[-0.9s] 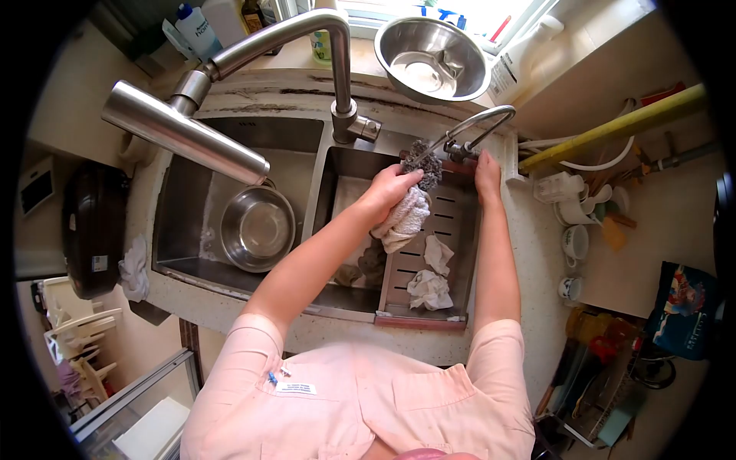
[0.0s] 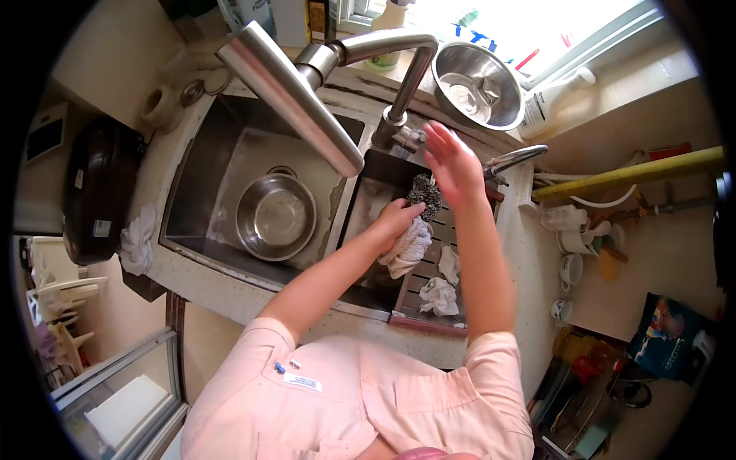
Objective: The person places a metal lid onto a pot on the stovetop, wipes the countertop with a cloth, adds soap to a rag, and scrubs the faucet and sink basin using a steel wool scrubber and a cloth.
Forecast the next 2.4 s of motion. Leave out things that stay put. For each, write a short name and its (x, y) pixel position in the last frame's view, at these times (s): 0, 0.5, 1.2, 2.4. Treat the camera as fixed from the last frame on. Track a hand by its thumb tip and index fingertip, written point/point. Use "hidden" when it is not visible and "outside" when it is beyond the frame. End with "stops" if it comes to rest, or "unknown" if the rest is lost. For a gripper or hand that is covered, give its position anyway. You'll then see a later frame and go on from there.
steel wool scrubber: (424, 195) (453, 179) (438, 207) (384, 283)
white cloth rag: (407, 247) (430, 231) (413, 261) (231, 227)
left hand: (423, 205)/(421, 210) (452, 189)/(443, 190) (437, 220)/(431, 218) (214, 202)/(235, 197)
right hand: (450, 136)/(432, 128) (517, 182)/(516, 179) (503, 173)/(503, 174) (383, 290)/(390, 286)

